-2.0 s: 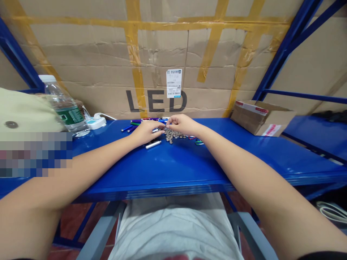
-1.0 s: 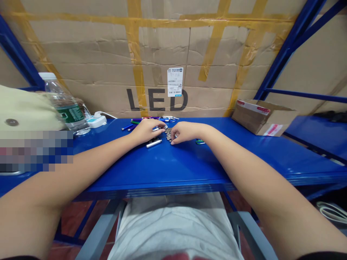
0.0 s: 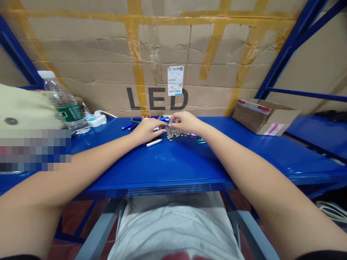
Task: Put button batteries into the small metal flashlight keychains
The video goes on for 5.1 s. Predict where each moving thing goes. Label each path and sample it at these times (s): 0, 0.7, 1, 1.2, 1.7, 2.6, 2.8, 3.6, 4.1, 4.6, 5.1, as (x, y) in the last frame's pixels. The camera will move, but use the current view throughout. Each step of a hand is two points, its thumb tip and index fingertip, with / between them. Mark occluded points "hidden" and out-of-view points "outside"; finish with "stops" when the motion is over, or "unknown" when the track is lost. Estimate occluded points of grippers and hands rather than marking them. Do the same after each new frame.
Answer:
silver metal flashlight tube: (159, 128) (161, 125) (162, 120) (159, 117) (161, 122) (162, 127) (163, 127) (163, 125) stops
left hand: (166, 130)/(168, 128) (166, 123)/(165, 123) (165, 121)/(165, 119) (160, 116)/(160, 113) (162, 121)/(163, 119) (165, 127)/(168, 125) (165, 127)/(168, 125) (166, 125)/(167, 122) (165, 125)/(165, 123) stops
right hand: (171, 124)/(170, 125) (171, 124)/(168, 125) (166, 126)/(163, 124) (165, 130)/(163, 133) (165, 130)/(163, 132) (169, 125)/(169, 125) (171, 126)/(171, 127) (171, 124)/(171, 126) (169, 123)/(168, 125) (168, 124)/(170, 128) (165, 123)/(168, 128)

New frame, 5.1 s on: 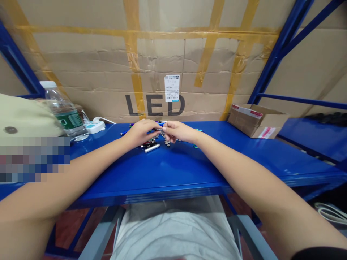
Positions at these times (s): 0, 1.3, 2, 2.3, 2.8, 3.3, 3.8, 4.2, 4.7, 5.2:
flashlight end cap with keychain clip: hidden hidden hidden hidden hidden hidden hidden (188, 130) (170, 132) (167, 134)
right hand: (162, 129)/(165, 134) (165, 127)/(167, 129) (164, 128)/(169, 135) (165, 125)/(171, 131) (184, 127)/(184, 128) (191, 133)/(186, 133) (193, 135)/(189, 136) (190, 135)/(190, 135) (172, 137)/(172, 138) (164, 136)/(172, 143)

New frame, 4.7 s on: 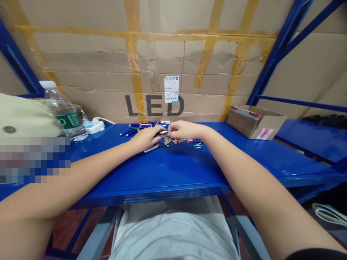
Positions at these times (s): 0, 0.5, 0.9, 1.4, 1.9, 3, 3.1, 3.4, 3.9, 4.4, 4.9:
silver metal flashlight tube: (162, 133) (162, 133) (162, 131) (162, 129) (163, 129) (168, 122) (171, 122) (170, 122) hidden hidden hidden
red metal flashlight tube: hidden hidden hidden hidden hidden hidden hidden hidden hidden (161, 124) (170, 130)
flashlight end cap with keychain clip: (170, 133) (166, 135) (165, 132) (167, 129) (166, 128) (175, 122) (177, 123) (178, 123) hidden hidden hidden
left hand: (163, 136)/(165, 133) (160, 134)/(160, 135) (159, 132)/(159, 133) (160, 133)/(158, 126) (162, 129)/(158, 133) (164, 121)/(163, 123) (168, 121)/(166, 122) (160, 120)/(160, 118) (144, 132)/(145, 131) (159, 127)/(162, 126) (170, 134)/(171, 132)
right hand: (171, 137)/(171, 138) (164, 137)/(171, 143) (166, 135)/(173, 141) (166, 131)/(166, 134) (165, 129)/(166, 132) (175, 123)/(175, 127) (179, 122)/(179, 126) (178, 123)/(181, 127) (180, 126)/(182, 130) (180, 140)/(181, 139) (181, 141)/(178, 140)

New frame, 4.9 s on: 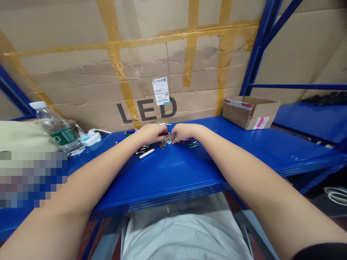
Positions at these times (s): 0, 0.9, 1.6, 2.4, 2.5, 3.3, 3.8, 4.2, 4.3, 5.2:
red metal flashlight tube: (164, 133) (165, 129) (160, 131) (157, 133) (158, 134) (158, 130) (156, 131) (157, 132) stops
silver button battery: (172, 140) (169, 126) hidden hidden hidden hidden hidden hidden hidden hidden
silver button battery: hidden hidden hidden hidden (168, 145) (163, 128) hidden hidden hidden hidden
left hand: (164, 136)/(165, 135) (164, 133)/(167, 131) (158, 133)/(160, 132) (157, 135)/(159, 135) (157, 135)/(159, 135) (158, 134)/(161, 131) (157, 134)/(160, 130) (157, 135)/(161, 131) stops
right hand: (176, 142)/(173, 142) (170, 128)/(169, 127) (173, 144)/(172, 142) (171, 145)/(172, 146) (170, 147)/(169, 146) (165, 129)/(164, 129) (171, 139)/(169, 140) (170, 144)/(170, 145) stops

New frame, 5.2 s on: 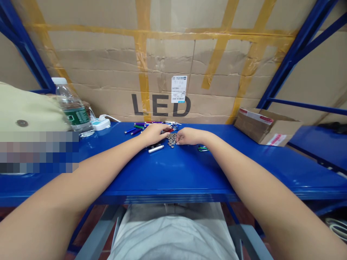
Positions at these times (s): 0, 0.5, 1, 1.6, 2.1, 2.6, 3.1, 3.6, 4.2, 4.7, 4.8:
silver button battery: (177, 142) (175, 130) (175, 130) hidden hidden hidden hidden hidden hidden hidden hidden
silver button battery: hidden hidden hidden hidden (179, 138) (174, 128) (175, 129) hidden hidden hidden hidden
silver button battery: hidden hidden hidden hidden hidden hidden hidden (179, 138) (175, 128) (174, 128) hidden
right hand: (178, 144)/(178, 146) (177, 130)/(177, 132) (182, 131)/(175, 132) (182, 140)/(180, 141) (182, 138)/(179, 139) (176, 128)/(175, 128) (177, 130)/(175, 132) (181, 139)/(179, 139) (175, 129)/(175, 130) (179, 130)/(174, 129) (179, 130)/(173, 129)

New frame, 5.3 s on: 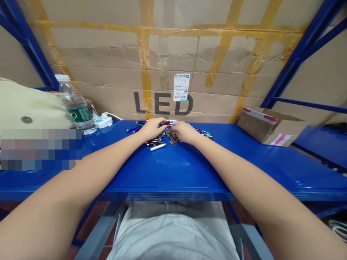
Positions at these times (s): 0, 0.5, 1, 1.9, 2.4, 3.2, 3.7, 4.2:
right hand: (174, 131)/(171, 135) (171, 130)/(169, 130) (175, 121)/(174, 122) (176, 127)/(172, 126) (176, 124)/(172, 126) (176, 120)/(177, 121) (175, 122)/(175, 123) (175, 124)/(177, 129)

